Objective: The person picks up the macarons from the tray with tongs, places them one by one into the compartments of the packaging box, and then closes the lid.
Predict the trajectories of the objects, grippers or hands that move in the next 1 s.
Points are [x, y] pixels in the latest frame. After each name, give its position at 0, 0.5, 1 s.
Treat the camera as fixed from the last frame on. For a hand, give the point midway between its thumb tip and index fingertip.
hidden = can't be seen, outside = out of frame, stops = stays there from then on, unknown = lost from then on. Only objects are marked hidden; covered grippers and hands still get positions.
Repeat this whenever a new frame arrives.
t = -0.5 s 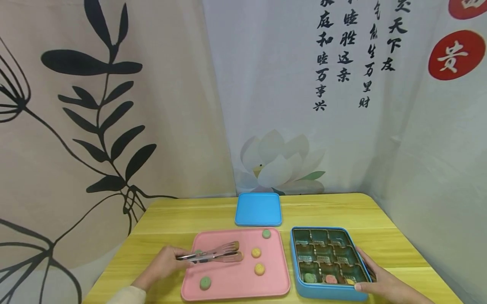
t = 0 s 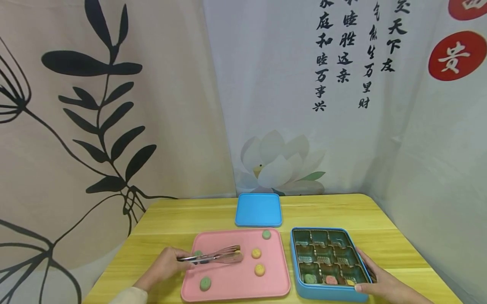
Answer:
yellow macaron: [237, 255] [234, 251] [237, 245]

